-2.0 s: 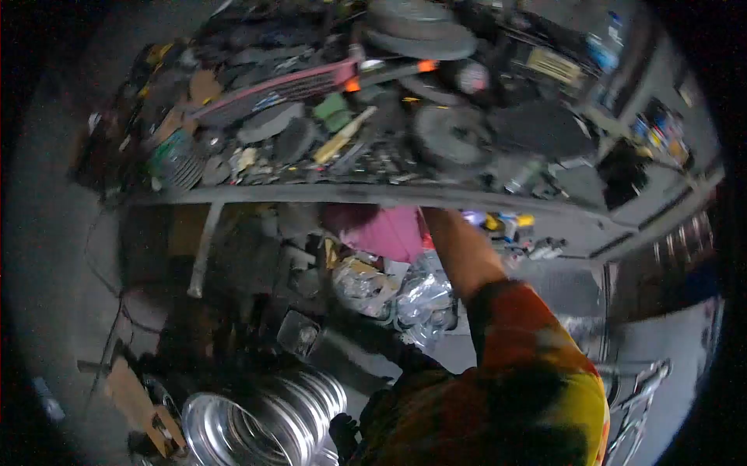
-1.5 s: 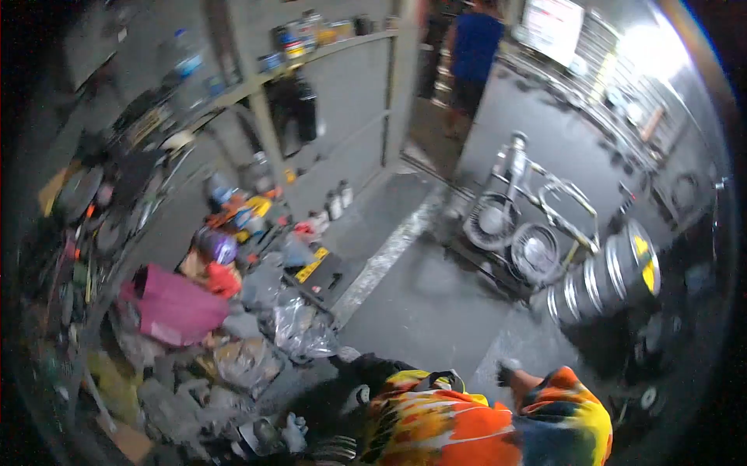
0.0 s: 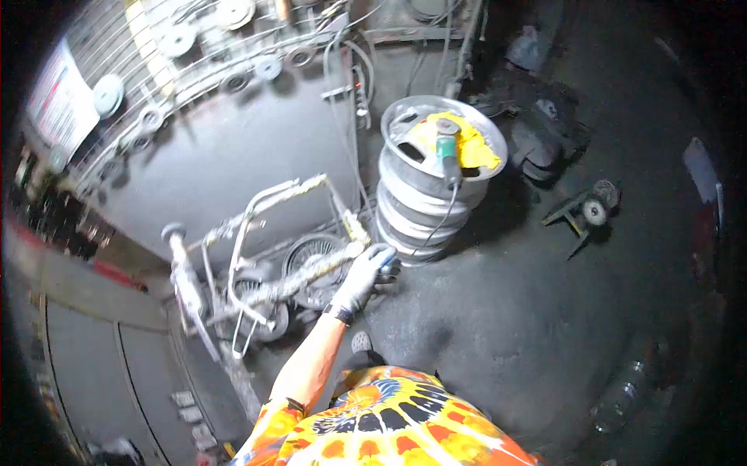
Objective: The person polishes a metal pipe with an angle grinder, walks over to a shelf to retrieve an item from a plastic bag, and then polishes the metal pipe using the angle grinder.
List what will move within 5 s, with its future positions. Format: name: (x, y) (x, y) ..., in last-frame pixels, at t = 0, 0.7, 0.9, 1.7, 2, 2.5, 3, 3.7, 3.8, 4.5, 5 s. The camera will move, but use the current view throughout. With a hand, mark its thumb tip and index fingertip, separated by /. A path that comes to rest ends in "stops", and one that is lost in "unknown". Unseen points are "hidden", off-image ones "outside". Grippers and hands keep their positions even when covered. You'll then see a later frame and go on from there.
green angle grinder: (448, 151) (445, 147) (440, 153) (430, 174) (370, 227) (337, 223) (320, 218) (291, 224) (289, 217) (297, 236) (319, 231)
bent metal pipe with brackets: (242, 233) (242, 233) (242, 233) (242, 233) (242, 233) (242, 233) (242, 233) (248, 245) (246, 243) (242, 255) (242, 255)
left hand: (391, 249)/(396, 248) (462, 162)/(439, 152) (452, 167)/(429, 161) (450, 196)/(416, 174) (395, 266)/(361, 248) (372, 276)/(340, 257) (300, 251)/(303, 247) (236, 291)/(230, 281) (239, 292)/(229, 278) (237, 335)/(227, 327) (243, 350)/(249, 353)
right hand: (471, 392)/(467, 394) (492, 314)/(488, 319) (500, 288)/(497, 293) (450, 163)/(414, 170) (380, 202)/(353, 209) (348, 189)/(317, 208) (313, 208)/(314, 215) (286, 218)/(288, 226) (284, 211)/(288, 219) (291, 240)/(297, 231) (313, 234)/(317, 225)

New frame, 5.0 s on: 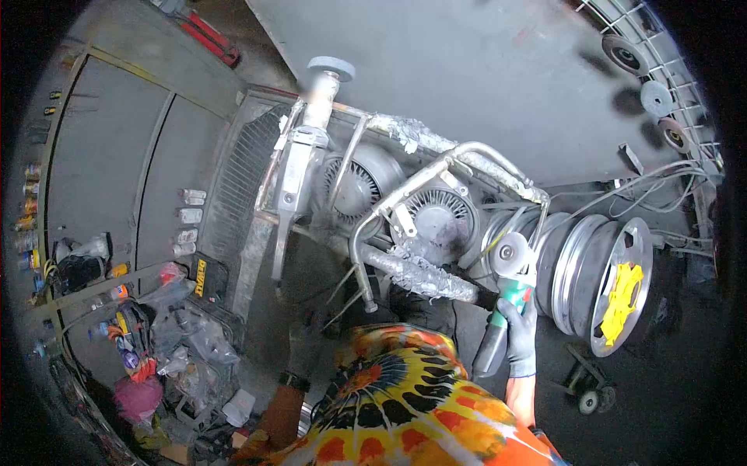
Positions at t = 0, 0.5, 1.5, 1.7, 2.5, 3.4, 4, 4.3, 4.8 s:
green angle grinder: (509, 301) (504, 299) (498, 308) (505, 315) (502, 274) (438, 216) (437, 216) (444, 224) (450, 228)
left hand: (321, 311)/(323, 309) (323, 310)/(326, 307) (331, 312)/(329, 309) (321, 302)/(326, 302) (368, 278)/(367, 271) (433, 218)/(433, 198) (430, 219)/(430, 199) (437, 227)/(439, 209) (441, 229)/(443, 212)
right hand: (504, 300)/(512, 284) (499, 300)/(507, 281) (489, 312)/(499, 288) (497, 319)/(506, 293) (505, 267)/(498, 262) (449, 208)/(435, 202) (442, 210)/(433, 205) (450, 214)/(440, 211) (457, 219)/(447, 219)

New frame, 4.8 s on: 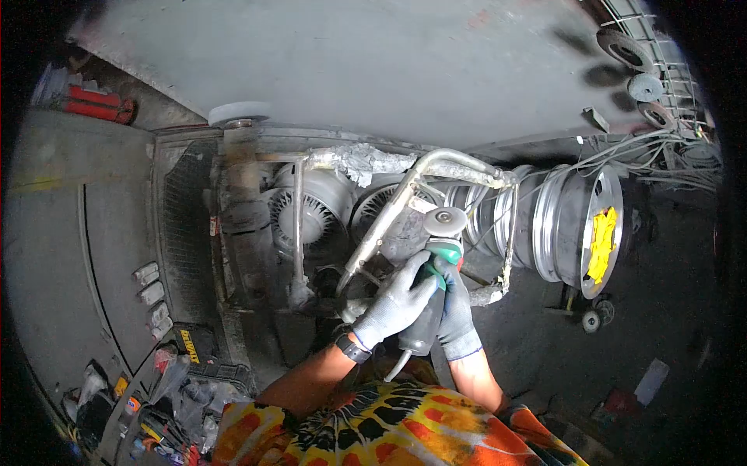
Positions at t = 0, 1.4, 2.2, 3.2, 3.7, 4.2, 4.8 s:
green angle grinder: (439, 268) (446, 272) (439, 273) (517, 341) (493, 325) (464, 274) (453, 249)
left hand: (431, 277)/(426, 252) (438, 286)/(433, 259) (435, 289)/(429, 264) (478, 384)/(461, 370) (507, 334)/(506, 314) (479, 286)/(477, 266) (467, 263)/(458, 247)
right hand: (443, 257)/(430, 254) (444, 266)/(440, 260) (444, 263)/(427, 258) (500, 364)/(501, 335) (482, 358)/(497, 310) (467, 318)/(474, 262) (458, 298)/(465, 239)

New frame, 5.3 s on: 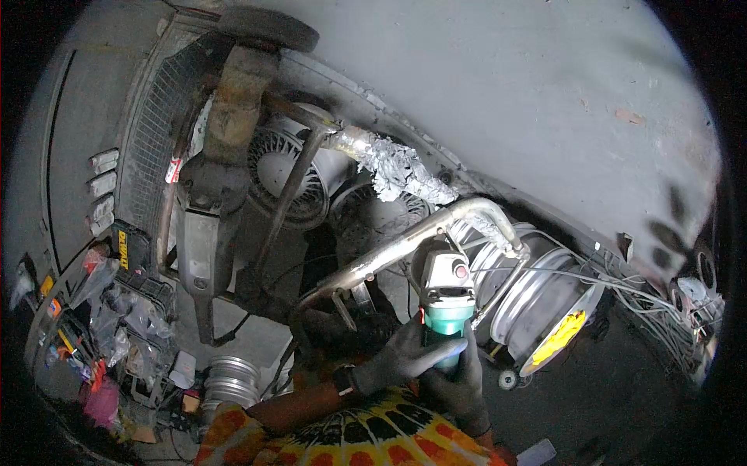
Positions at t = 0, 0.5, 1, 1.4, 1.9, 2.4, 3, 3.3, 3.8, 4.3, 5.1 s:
green angle grinder: (447, 317) (444, 315) (442, 316) (444, 314) (444, 315) (444, 317) (443, 315) (442, 313) (441, 318) (447, 328) (478, 376)
left hand: (457, 347)/(456, 316) (452, 346)/(455, 322) (449, 350)/(453, 327) (453, 343)/(454, 318) (452, 345)/(454, 321) (450, 346)/(454, 325) (454, 344)/(455, 329) (451, 340)/(453, 329) (444, 349)/(443, 312) (449, 360)/(450, 332) (434, 401)/(437, 367)
right hand: (419, 366)/(457, 315) (414, 365)/(457, 315) (413, 365)/(459, 313) (413, 365)/(456, 317) (409, 366)/(453, 317) (411, 365)/(455, 320) (413, 367)/(455, 314) (413, 368)/(453, 314) (414, 372)/(448, 314) (419, 383)/(453, 325) (465, 390)/(481, 364)

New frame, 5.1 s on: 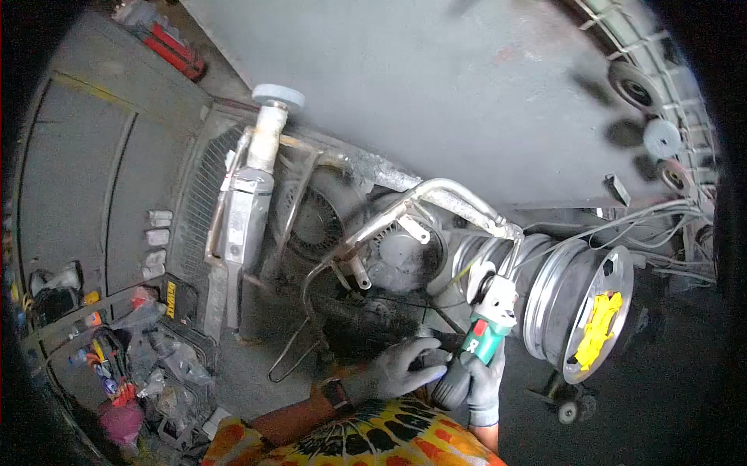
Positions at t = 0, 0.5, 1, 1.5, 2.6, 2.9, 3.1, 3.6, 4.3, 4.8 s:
green angle grinder: (482, 338) (525, 364) (476, 373) (421, 415) (483, 437) (501, 424) (502, 421) (508, 426) (510, 425) (520, 406)
bent metal pipe with brackets: (371, 230) (371, 230) (371, 230) (371, 230) (374, 223) (374, 232) (364, 226) (367, 250) (378, 262) (377, 259)
left hand: (439, 373)/(436, 335) (485, 426)/(482, 381) (445, 431)/(431, 387) (254, 353)/(249, 334) (399, 227)/(384, 229) (402, 233)/(387, 239) (402, 212)/(385, 219) (385, 226)/(378, 234) (395, 243)/(389, 252) (392, 250)/(390, 251)
right hand: (470, 356)/(482, 324) (520, 377)/(502, 359) (469, 363)/(465, 353) (437, 416)/(422, 399) (482, 434)/(481, 427) (501, 424)/(492, 415) (502, 421)/(497, 412) (507, 425)/(501, 418) (508, 425)/(504, 416) (515, 410)/(515, 398)

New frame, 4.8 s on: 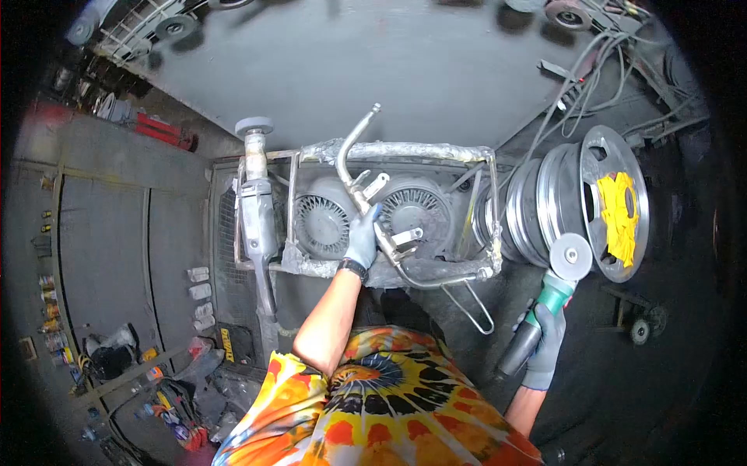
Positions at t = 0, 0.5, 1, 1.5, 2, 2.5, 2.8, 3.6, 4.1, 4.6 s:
green angle grinder: (549, 298) (425, 223) (401, 218) (400, 220) (402, 214) (399, 215) (402, 217) (405, 207) (389, 208) (401, 189)
bent metal pipe with brackets: (368, 214) (369, 215) (362, 203) stops
left hand: (375, 202)/(377, 205) (357, 210)/(367, 206) (345, 184)/(354, 185) (351, 178)/(360, 182) (353, 179)/(359, 183) (350, 177)/(357, 183) (356, 180)/(361, 184) (340, 186)/(365, 186) (327, 192)/(359, 190) (408, 273)/(403, 248)
right hand: (544, 303)/(542, 294) (415, 235)/(422, 220) (393, 228)/(399, 217) (394, 228)/(397, 223) (393, 223)/(400, 216) (390, 225)/(399, 217) (393, 226)/(402, 218) (392, 218)/(408, 196) (381, 223)/(393, 200) (379, 201)/(400, 176)

